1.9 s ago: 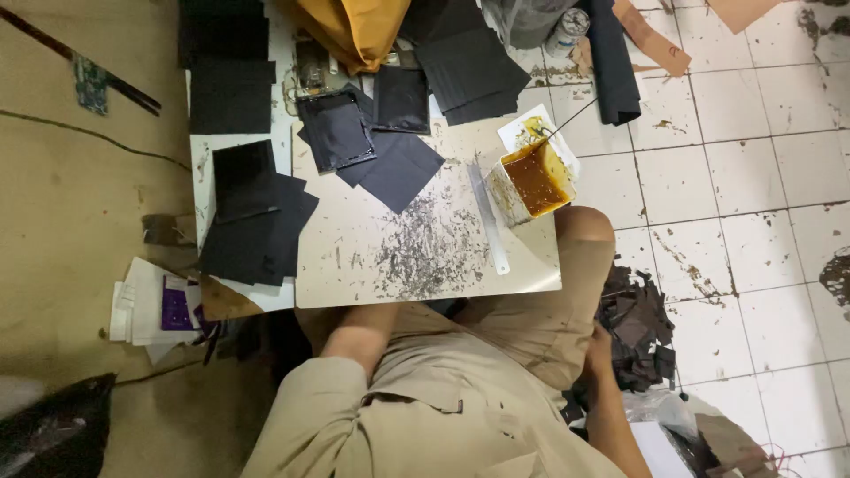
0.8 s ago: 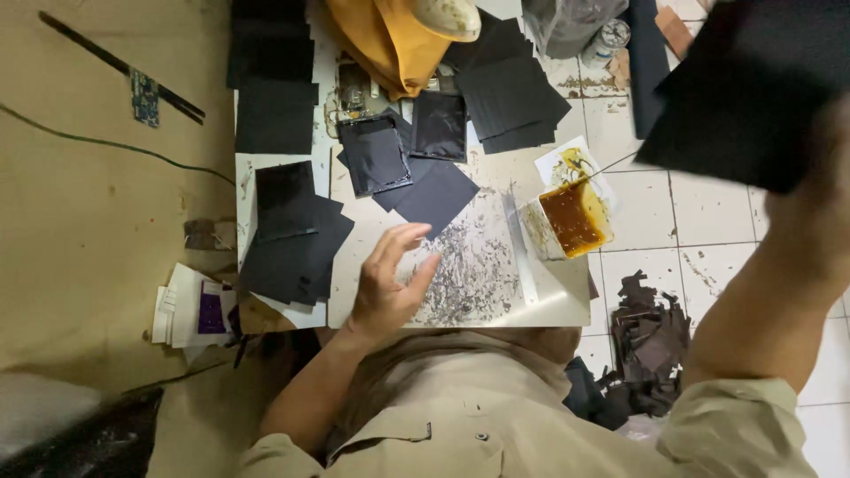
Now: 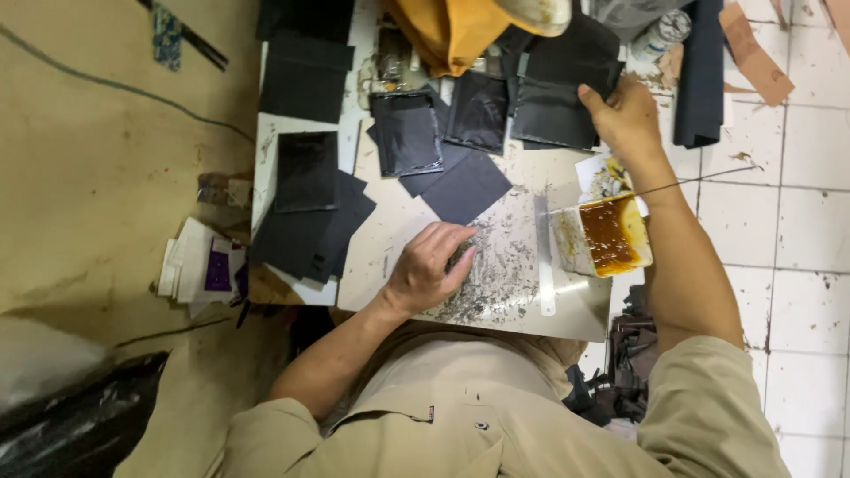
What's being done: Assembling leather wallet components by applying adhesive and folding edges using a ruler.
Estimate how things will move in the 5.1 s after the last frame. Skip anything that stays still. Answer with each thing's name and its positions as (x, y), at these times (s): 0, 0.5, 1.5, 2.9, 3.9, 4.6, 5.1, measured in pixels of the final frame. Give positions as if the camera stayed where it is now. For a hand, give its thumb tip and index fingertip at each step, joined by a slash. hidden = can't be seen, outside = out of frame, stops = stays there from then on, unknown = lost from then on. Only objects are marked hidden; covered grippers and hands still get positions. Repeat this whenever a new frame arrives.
steel ruler: (545, 255) (545, 255) (547, 266) (449, 253) (445, 243) stops
bunch of black lining panels: (564, 90) (503, 128) stops
black wallet panel with card slots: (305, 64) (305, 64) (403, 246) (442, 238) stops
left hand: (470, 251)/(475, 230) (307, 145)/(268, 128) (382, 211)/(382, 190) (403, 263)/(404, 240) (401, 256)/(408, 245) (407, 248)/(410, 244) (425, 248)/(434, 239)
right hand: (587, 91)/(605, 105) (777, 249)/(755, 261) (577, 313)/(574, 297) (510, 259)/(506, 254) (490, 252)/(484, 241) (493, 254)/(486, 246) (453, 260)/(446, 241)

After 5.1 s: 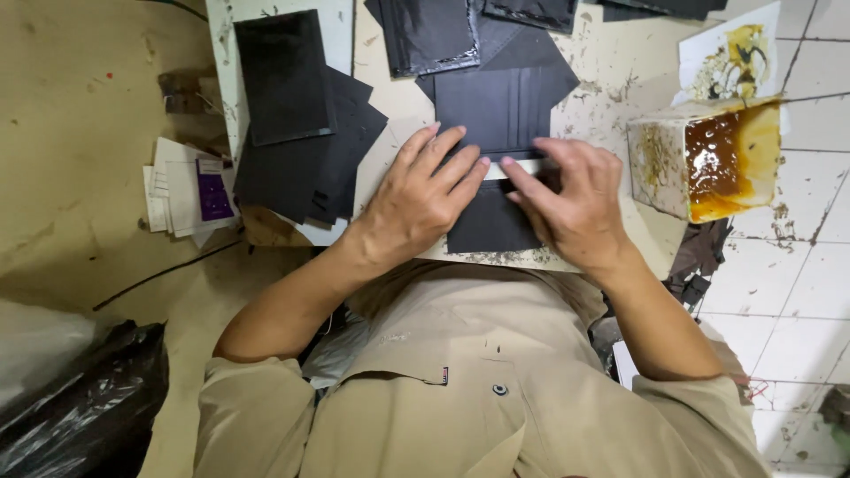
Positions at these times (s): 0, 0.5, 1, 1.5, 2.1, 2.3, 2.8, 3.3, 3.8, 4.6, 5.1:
small black wallet pocket piece: (430, 33) (430, 33) (430, 33) (430, 33) (430, 33) (440, 16) (406, 141) (503, 267) (504, 215) (504, 194) (503, 194)
left hand: (475, 172)/(489, 159) (480, 170)/(482, 164) (476, 174)/(482, 164) (480, 169)/(484, 161) (445, 19)/outside (433, 2)/outside (396, 170)/(344, 102) (447, 264)/(444, 251) (442, 223)/(435, 205) (440, 203)/(440, 212) (441, 203)/(441, 212)
right hand: (510, 187)/(503, 160) (495, 193)/(497, 164) (516, 192)/(521, 163) (554, 174)/(545, 157) (552, 197)/(555, 165) (551, 206)/(554, 175) (474, 254)/(495, 241) (521, 282)/(528, 269) (543, 226)/(559, 213) (546, 196)/(538, 183) (544, 194)/(537, 182)

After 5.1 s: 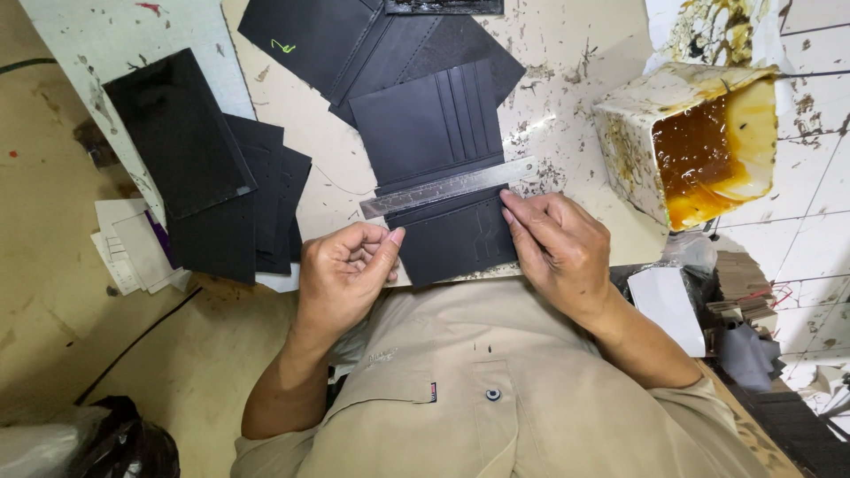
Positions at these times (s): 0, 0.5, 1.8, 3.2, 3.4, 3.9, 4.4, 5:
steel ruler: (448, 189) (448, 189) (448, 189) (448, 189) (448, 189) (448, 189) (448, 189) (480, 241)
small black wallet pocket piece: (452, 238) (453, 237) (466, 233) (460, 231) (460, 230) (475, 218) stops
left hand: (393, 238)/(396, 246) (393, 240)/(396, 248) (391, 246)/(389, 236) (405, 242)/(404, 217) (403, 241)/(402, 216) (409, 242)/(403, 216) (358, 241)/(347, 223) (437, 250)/(432, 255)
right hand: (510, 209)/(499, 198) (510, 212)/(499, 200) (506, 216)/(496, 199) (502, 226)/(502, 196) (503, 221)/(502, 194) (439, 153)/(461, 90) (321, 174)/(293, 102) (538, 227)/(532, 212)

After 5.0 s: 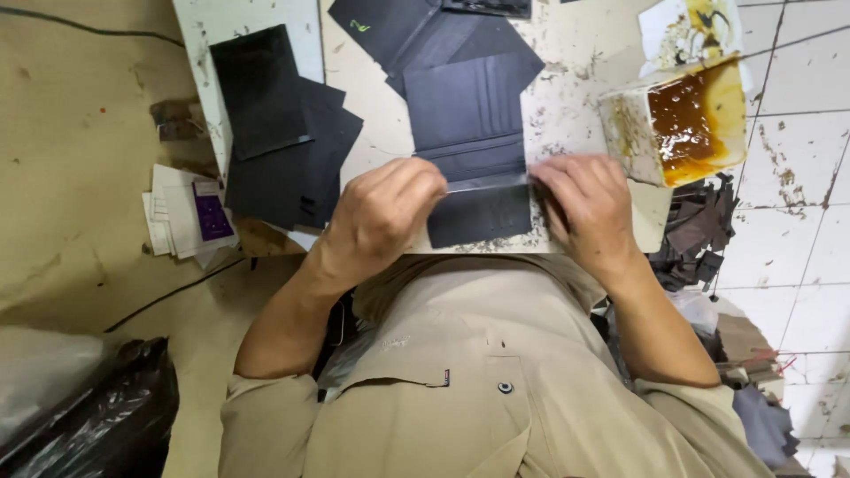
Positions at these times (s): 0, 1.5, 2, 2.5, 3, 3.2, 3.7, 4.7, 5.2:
steel ruler: (486, 183) (585, 113) stops
black wallet panel with card slots: (469, 149) (465, 236) (467, 238) (432, 184) (441, 173) (451, 170) (449, 182) (453, 174) (444, 183)
small black wallet pocket piece: (479, 216) (529, 219) hidden hidden hidden hidden hidden hidden hidden
left hand: (449, 184)/(444, 190) (368, 245)/(362, 250) (367, 270)/(355, 260) (449, 269)/(452, 238) (465, 256)/(464, 224) (470, 192)/(462, 145) (451, 166)/(441, 148) (454, 154)/(450, 115) (468, 163)/(443, 135)
right hand: (536, 183)/(531, 168) (541, 224)/(554, 224) (545, 250)/(542, 236) (513, 213)/(544, 144) (517, 207)/(542, 130) (479, 139)/(530, 56) (497, 116)/(507, 50) (532, 174)/(540, 125) (505, 209)/(542, 141)

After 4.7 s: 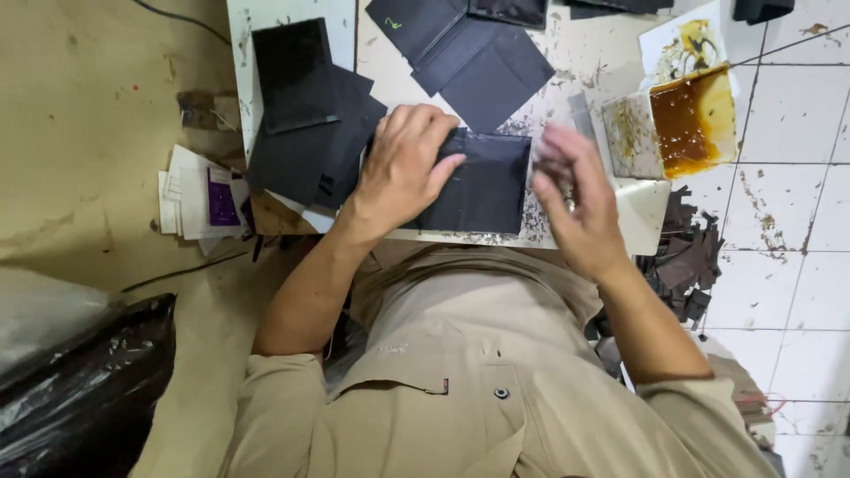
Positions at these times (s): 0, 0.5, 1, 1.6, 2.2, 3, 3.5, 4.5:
steel ruler: (583, 122) (583, 122) (583, 122) (583, 122) (583, 122) (620, 151) (624, 163) (626, 173)
black wallet panel with card slots: (458, 181) (448, 187) (660, 241) (752, 233) (673, 218) hidden hidden hidden
black wallet panel with card slots: hidden hidden outside outside outside outside outside (524, 151)
left hand: (460, 158)/(459, 122) (473, 166)/(452, 139) (620, 249)/(625, 186) (607, 187)/(613, 167) (600, 191)/(608, 166) outside outside (562, 90)/(573, 80)
right hand: (533, 177)/(541, 131) (507, 210)/(544, 147) (768, 270)/(759, 254) (796, 242)/(799, 239) (743, 242)/(754, 233) (616, 190)/(644, 165) (643, 207)/(655, 196) (665, 211)/(672, 195)

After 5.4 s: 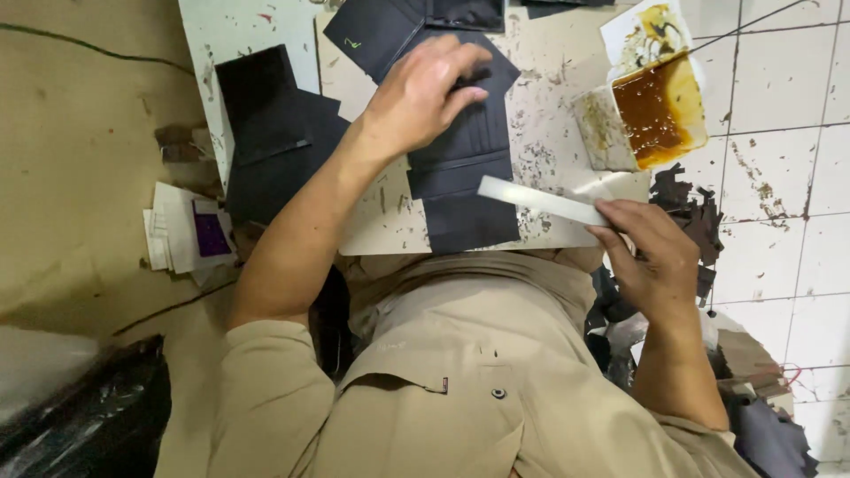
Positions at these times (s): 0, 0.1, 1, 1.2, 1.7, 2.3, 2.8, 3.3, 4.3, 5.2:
steel ruler: (545, 202) (508, 206) (458, 177) (456, 176) (454, 178) (458, 177) (457, 178) (459, 175) (446, 158) (446, 158)
small black wallet pocket piece: (465, 13) (465, 13) (465, 13) (465, 13) (465, 13) (465, 13) (465, 13) (465, 13) (454, 249) (454, 218)
left hand: (480, 91)/(484, 58) (466, 99)/(470, 60) (403, 189)/(409, 173) (401, 187)/(408, 171) (397, 184)/(406, 173) (404, 188)/(407, 178) (404, 193)/(405, 174) (423, 4)/outside (416, 256)/(392, 225) (409, 213)/(401, 229)
right hand: (592, 229)/(599, 203) (557, 227)/(559, 199) (510, 176)/(502, 161) (510, 175)/(501, 162) (512, 174)/(502, 163) (507, 171)/(499, 158) (509, 169)/(507, 150) (525, 175)/(520, 153) (497, 265)/(482, 260) (498, 209)/(498, 195)

